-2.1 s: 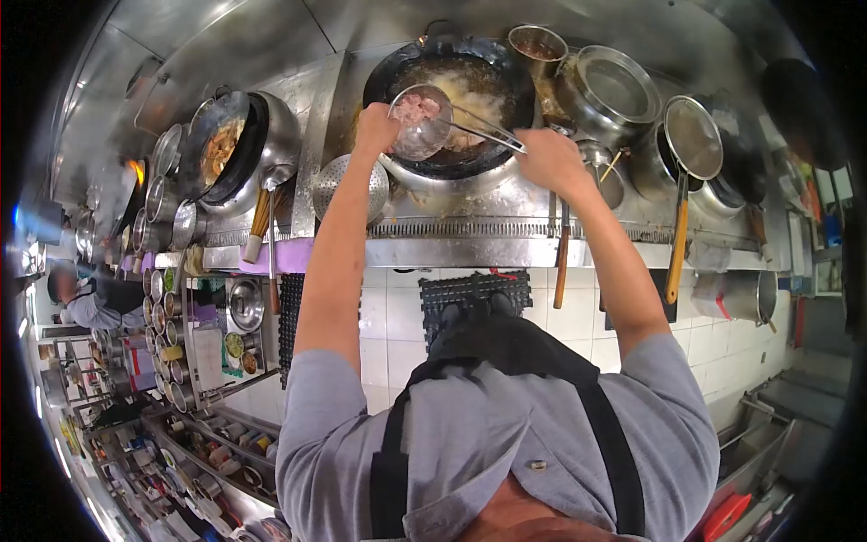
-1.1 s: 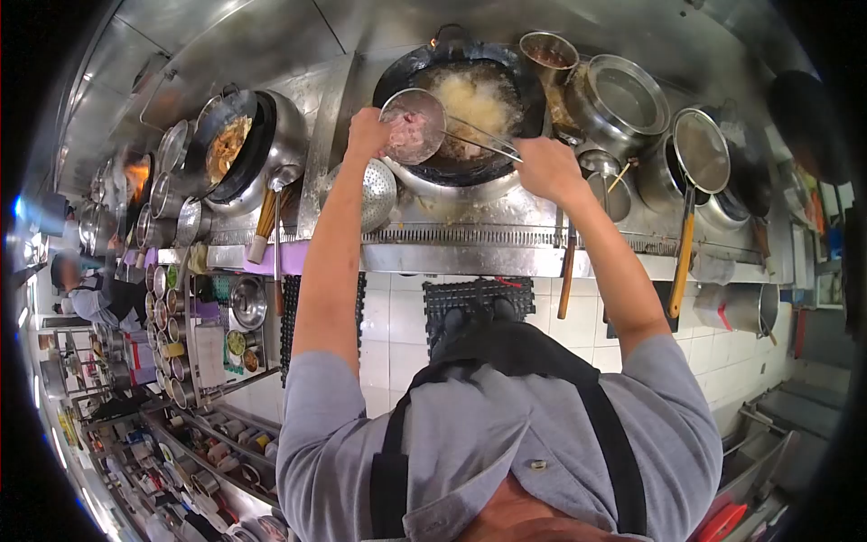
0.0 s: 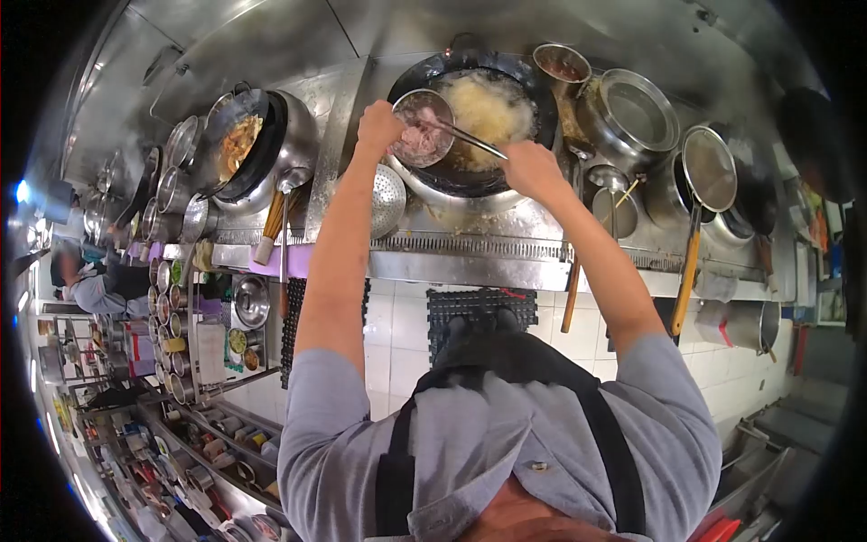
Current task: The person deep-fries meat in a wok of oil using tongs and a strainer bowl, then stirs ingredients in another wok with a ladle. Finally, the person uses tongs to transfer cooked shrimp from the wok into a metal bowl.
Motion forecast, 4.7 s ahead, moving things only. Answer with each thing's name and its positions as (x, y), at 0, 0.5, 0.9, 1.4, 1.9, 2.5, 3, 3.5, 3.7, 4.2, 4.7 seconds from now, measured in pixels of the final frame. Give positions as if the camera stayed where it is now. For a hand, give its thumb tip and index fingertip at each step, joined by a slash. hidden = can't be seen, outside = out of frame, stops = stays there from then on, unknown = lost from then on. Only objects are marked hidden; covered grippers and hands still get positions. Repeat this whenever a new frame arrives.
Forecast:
small steel bowl: (421, 129) (417, 125) (415, 125) (435, 122) (427, 122) (295, 245) stops
small steel bowl: hidden hidden hidden hidden hidden (227, 527) (227, 527) (227, 527) (232, 530) (193, 511) (305, 271)
metal tongs: (470, 140) (467, 150) (487, 172) (458, 140) (455, 152) (474, 145) (517, 176) (450, 186) (408, 184) (301, 296) (359, 266)
left hand: (392, 119)/(389, 118) (388, 120)/(389, 121) (389, 119)/(385, 116) (409, 117)/(408, 115) (397, 124)/(398, 120) (293, 265)/(296, 261) (310, 328)/(313, 328) (282, 510)/(282, 505) (273, 528)/(276, 524) (268, 490)/(268, 486) (292, 287)/(298, 281)
right hand: (507, 163)/(507, 160) (503, 169)/(505, 166) (523, 195)/(523, 188) (499, 168)/(501, 163) (494, 176)/(496, 171) (503, 174)/(507, 154) (528, 203)/(538, 187) (458, 208)/(465, 213) (424, 208)/(432, 216) (309, 314)/(309, 291) (407, 287)/(400, 260)

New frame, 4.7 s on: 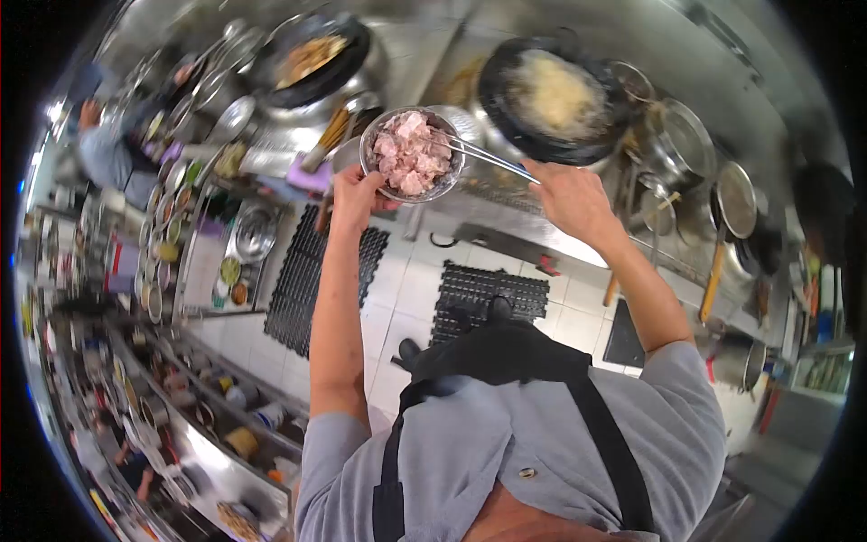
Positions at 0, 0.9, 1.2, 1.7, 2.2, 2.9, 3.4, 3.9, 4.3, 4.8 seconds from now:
small steel bowl: (412, 154) (548, 94) (548, 99) (540, 92) (536, 91) (549, 99) (565, 103) stops
metal tongs: (488, 157) (607, 142) (617, 137) (614, 141) (612, 133) (638, 127) (631, 115) (648, 119) (618, 117) (635, 106)
left hand: (383, 172)/(389, 168) (535, 82)/(533, 84) (535, 84)/(532, 87) (527, 79)/(525, 82) (525, 75)/(522, 76) (536, 87)/(532, 87) (550, 96)/(546, 98) stops
right hand: (536, 187)/(531, 163) (626, 171)/(626, 166) (637, 169)/(637, 161) (632, 173)/(634, 171) (635, 167)/(635, 164) (657, 164)/(655, 153) (654, 152)/(651, 141) (663, 151)/(665, 149) (643, 150)/(641, 143) (655, 144)/(653, 131)

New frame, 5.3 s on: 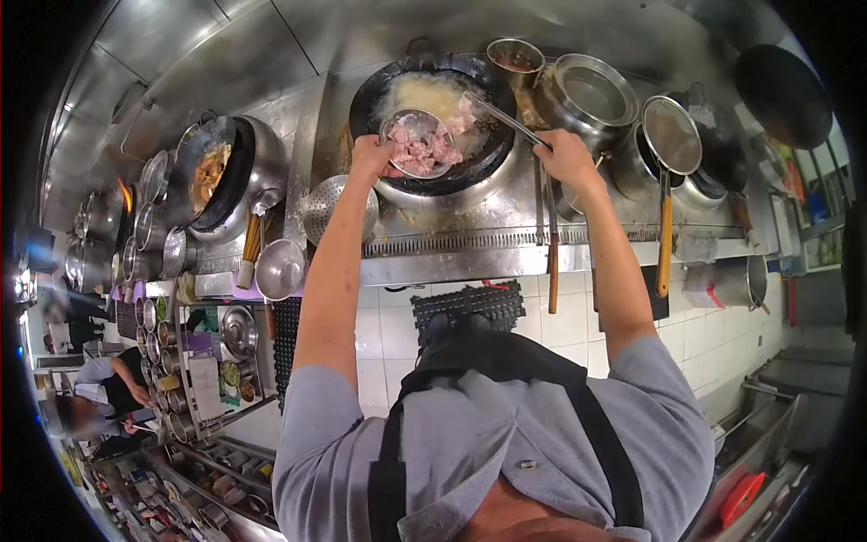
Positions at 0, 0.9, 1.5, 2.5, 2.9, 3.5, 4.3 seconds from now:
small steel bowl: (416, 144) (415, 130) (411, 132) (403, 129) (371, 148) (343, 124) (351, 92)
metal tongs: (509, 121) (495, 144) (507, 139) (483, 139) (429, 107) (393, 141) (414, 117)
left hand: (395, 144)/(393, 148) (396, 129)/(394, 131) (391, 134)/(389, 136) (376, 134)/(374, 137) (346, 151)/(346, 154) (325, 127)/(325, 124) (335, 94)/(336, 92)
right hand: (540, 150)/(537, 140) (525, 162)/(524, 153) (540, 162)/(543, 156) (522, 160)/(520, 155) (462, 121)/(463, 117) (425, 158)/(430, 147) (439, 137)/(447, 132)

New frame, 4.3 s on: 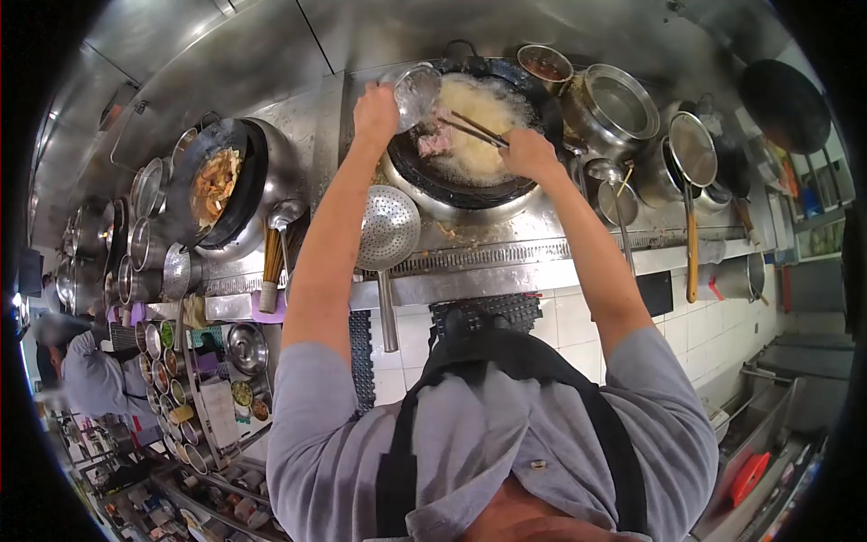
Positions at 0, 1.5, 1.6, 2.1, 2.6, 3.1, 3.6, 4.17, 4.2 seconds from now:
small steel bowl: (413, 98) (324, 320) (334, 361) (337, 539) outside hidden hidden hidden hidden
metal tongs: (475, 130) hidden hidden hidden hidden (639, 229) stops
long metal spatula with wooden handle: hidden hidden hidden hidden hidden (593, 231) (637, 217) (745, 294) (746, 291)
left hand: (385, 98)/(385, 96) (329, 341)/(324, 338) (341, 377)/(340, 373) outside (341, 523)/(345, 524) (416, 439)/(417, 441) (504, 382)/(503, 376) (695, 204)/(696, 209) (693, 199)/(694, 203)
right hand: (507, 154)/(512, 148) (566, 274)/(560, 261) (541, 299)/(533, 286) (505, 366)/(511, 362) (457, 395)/(451, 385) (584, 288)/(586, 274) (620, 282)/(620, 269) (708, 354)/(705, 345) (709, 354)/(706, 345)

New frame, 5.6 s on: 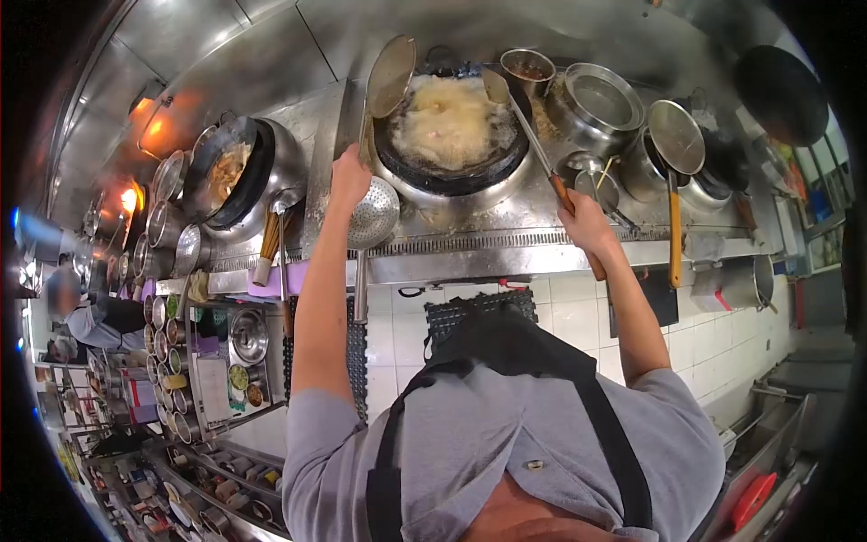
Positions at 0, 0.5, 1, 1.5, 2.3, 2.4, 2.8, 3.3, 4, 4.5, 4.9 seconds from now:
long metal spatula with wooden handle: (538, 152) (511, 150) (533, 167) (491, 171) (546, 138) (535, 141) (510, 137) (515, 164) (480, 165) (513, 150) (528, 155)
mesh skimmer with metal handle: (390, 76) (426, 75) (401, 87) (373, 80) (389, 83) (403, 83) (410, 74) (407, 97) (369, 79) (371, 77) (410, 85)
left hand: (359, 160)/(356, 141) (382, 154)/(389, 138) (350, 202)/(348, 181) (334, 197)/(331, 178) (363, 169)/(361, 157) (377, 160)/(380, 152) (381, 163)/(384, 155) (362, 209)/(364, 188) (343, 200)/(337, 178) (340, 175)/(334, 157) (391, 164)/(397, 157)
right hand: (561, 210)/(566, 207) (536, 196)/(542, 203) (573, 242)/(578, 232) (541, 236)/(541, 227) (583, 203)/(584, 201) (567, 192)/(571, 197) (537, 181)/(545, 188) (561, 231)/(561, 218) (527, 225)/(526, 212) (574, 213)/(571, 203) (562, 202)/(568, 206)

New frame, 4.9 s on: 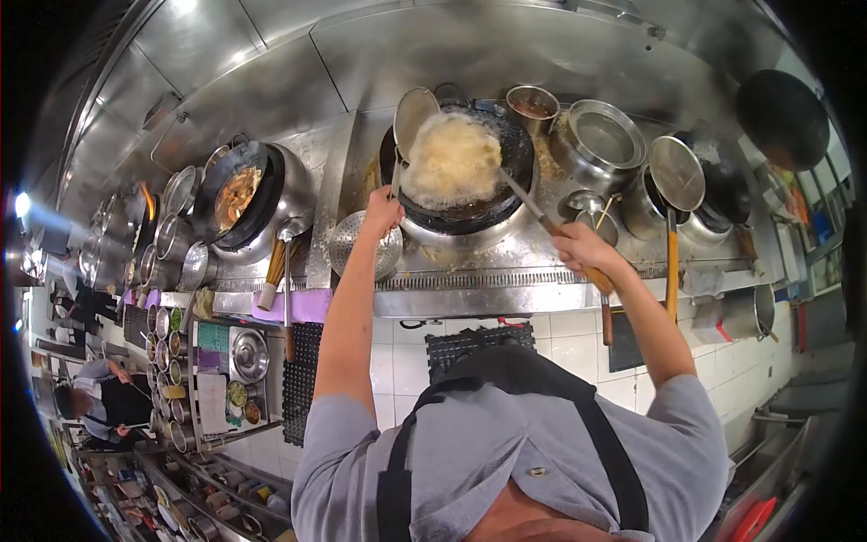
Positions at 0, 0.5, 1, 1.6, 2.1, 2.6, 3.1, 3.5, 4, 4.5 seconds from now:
long metal spatula with wooden handle: (526, 201) (496, 187) (509, 214) (478, 213) (488, 209) (520, 210) (493, 188) (511, 209) (502, 211) (469, 212)
mesh skimmer with metal handle: (416, 123) (411, 105) (386, 116) (371, 129) (384, 131) (414, 134) (403, 122) (404, 122) (376, 122) (362, 126)
left hand: (395, 204)/(401, 196) (378, 210)/(384, 193) (352, 231)/(349, 208) (345, 244)/(341, 221) (352, 236)/(350, 217) (390, 213)/(396, 206) (373, 218)/(379, 202) (369, 231)/(371, 209) (348, 243)/(352, 218) (342, 243)/(334, 220)
right hand: (557, 247)/(563, 251) (527, 234)/(534, 241) (556, 277)/(552, 258) (521, 277)/(520, 260) (534, 284)/(533, 264) (543, 246)/(551, 254) (520, 235)/(526, 241) (552, 277)/(552, 258) (534, 277)/(534, 261) (511, 271)/(510, 257)

